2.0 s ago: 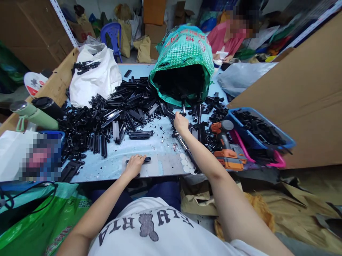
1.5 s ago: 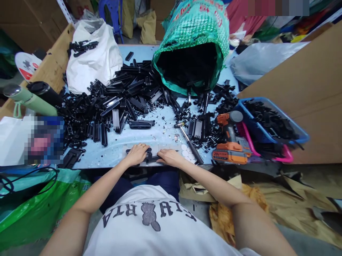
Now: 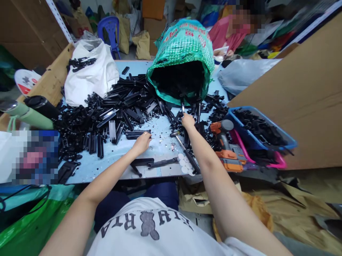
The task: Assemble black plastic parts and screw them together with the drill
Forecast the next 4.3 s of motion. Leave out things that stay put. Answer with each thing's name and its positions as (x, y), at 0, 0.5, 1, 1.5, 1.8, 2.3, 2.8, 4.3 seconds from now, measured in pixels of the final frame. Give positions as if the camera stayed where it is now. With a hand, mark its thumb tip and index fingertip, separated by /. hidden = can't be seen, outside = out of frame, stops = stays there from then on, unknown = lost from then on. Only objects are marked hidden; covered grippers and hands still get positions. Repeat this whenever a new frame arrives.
black folding plastic assembly: (151, 164) (151, 164) (144, 162) (140, 162) (141, 163) (139, 163) (144, 163) (149, 164)
left hand: (149, 139)/(151, 137) (126, 159)/(129, 158) (131, 162)/(130, 159) (132, 161)/(129, 161) (131, 160)/(130, 163) (130, 160)/(126, 160) (124, 166)/(126, 162) (146, 170)/(148, 159)
right hand: (183, 119)/(184, 116) (181, 121)/(182, 118) (154, 156)/(154, 151) (145, 163)/(143, 159) (145, 163)/(143, 159) (142, 164)/(139, 159) (163, 147)/(163, 143) (156, 169)/(152, 159)

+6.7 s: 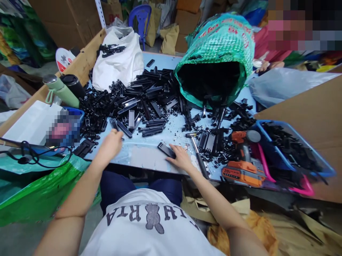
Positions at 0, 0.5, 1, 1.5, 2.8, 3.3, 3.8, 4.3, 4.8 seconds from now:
black folding plastic assembly: (167, 150) (165, 154) (162, 146) (166, 146) (176, 154) (183, 159) (193, 155) (193, 155) (182, 154)
flat black plastic strip: hidden (156, 146) (158, 143) (157, 145) (164, 155) (135, 146) (166, 157) (291, 128) hidden
right hand: (168, 157)/(169, 147) (163, 148)/(159, 141) (162, 151)/(162, 139) (166, 145)/(166, 134) (169, 156)/(169, 150) (170, 163)/(173, 154) (170, 162)/(167, 162) (285, 124)/(291, 126) (182, 152)/(182, 145)

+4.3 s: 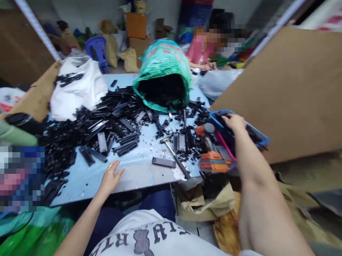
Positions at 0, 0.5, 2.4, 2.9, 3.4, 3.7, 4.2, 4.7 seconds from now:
black folding plastic assembly: (164, 163) (156, 164) (161, 167) (161, 167) (147, 162) (149, 162) (130, 164) (130, 173)
small black plastic piece: hidden hidden (155, 154) (150, 154) (118, 173) (125, 169) (126, 164) hidden
left hand: (121, 168)/(119, 162) (69, 159)/(64, 159) (155, 158)/(154, 153) (150, 158)/(150, 150) (117, 174)/(120, 173) (126, 172)/(128, 166) (125, 168)/(127, 159) (128, 172)/(128, 161)
right hand: (221, 114)/(226, 114) (158, 161)/(157, 154) unknown

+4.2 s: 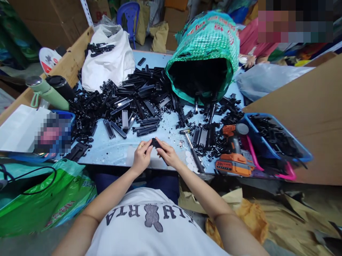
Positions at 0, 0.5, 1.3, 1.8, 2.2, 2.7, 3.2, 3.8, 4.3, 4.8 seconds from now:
black folding plastic assembly: (157, 144) (151, 153) (155, 155) (155, 158) (154, 157) (153, 155) (151, 155) (150, 149) (148, 149) (152, 148)
left hand: (150, 147)/(153, 139) (148, 152)/(149, 142) (154, 159)/(154, 149) (156, 167)/(154, 152) (155, 162)/(152, 150) (154, 162)/(152, 148) (153, 161)/(151, 147) (150, 140)/(150, 137) (157, 167)/(160, 162) (175, 169)/(171, 152)
right hand: (158, 150)/(155, 138) (169, 127)/(169, 122) (162, 164)/(166, 160) (160, 165)/(164, 162) (159, 162)/(163, 159) (159, 160)/(163, 157) (158, 159)/(162, 157) (159, 153)/(162, 152) (160, 150)/(162, 149) (184, 146)/(188, 145)

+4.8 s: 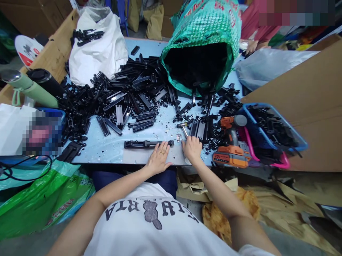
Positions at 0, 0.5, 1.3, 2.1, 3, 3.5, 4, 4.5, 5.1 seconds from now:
small black-handled hammer: (188, 140) (186, 132) (163, 154) (189, 147) stops
left hand: (172, 164)/(168, 147) (175, 168)/(167, 145) (171, 164)/(167, 146) (146, 155)/(144, 145) (148, 154)/(147, 143) (152, 128)/(152, 121) (161, 107)/(160, 107) (147, 109)/(147, 109) (130, 144)/(133, 140)
right hand: (181, 140)/(185, 139) (191, 138)/(188, 142) (166, 154)/(167, 161) (153, 151)/(156, 146) (158, 152)/(162, 146) (162, 150)/(168, 148) unknown

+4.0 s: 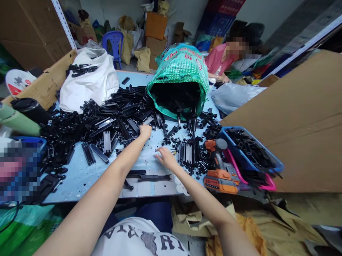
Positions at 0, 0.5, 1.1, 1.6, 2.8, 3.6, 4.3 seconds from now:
black folding plastic assembly: (146, 176) (146, 176) (146, 176) (136, 176) (141, 180) (141, 177) (154, 223)
left hand: (149, 131)/(148, 131) (135, 135)/(135, 135) (116, 173)/(120, 168) (122, 171)/(126, 166) (124, 181)/(125, 183) (141, 185)/(139, 172) (123, 220)/(145, 203)

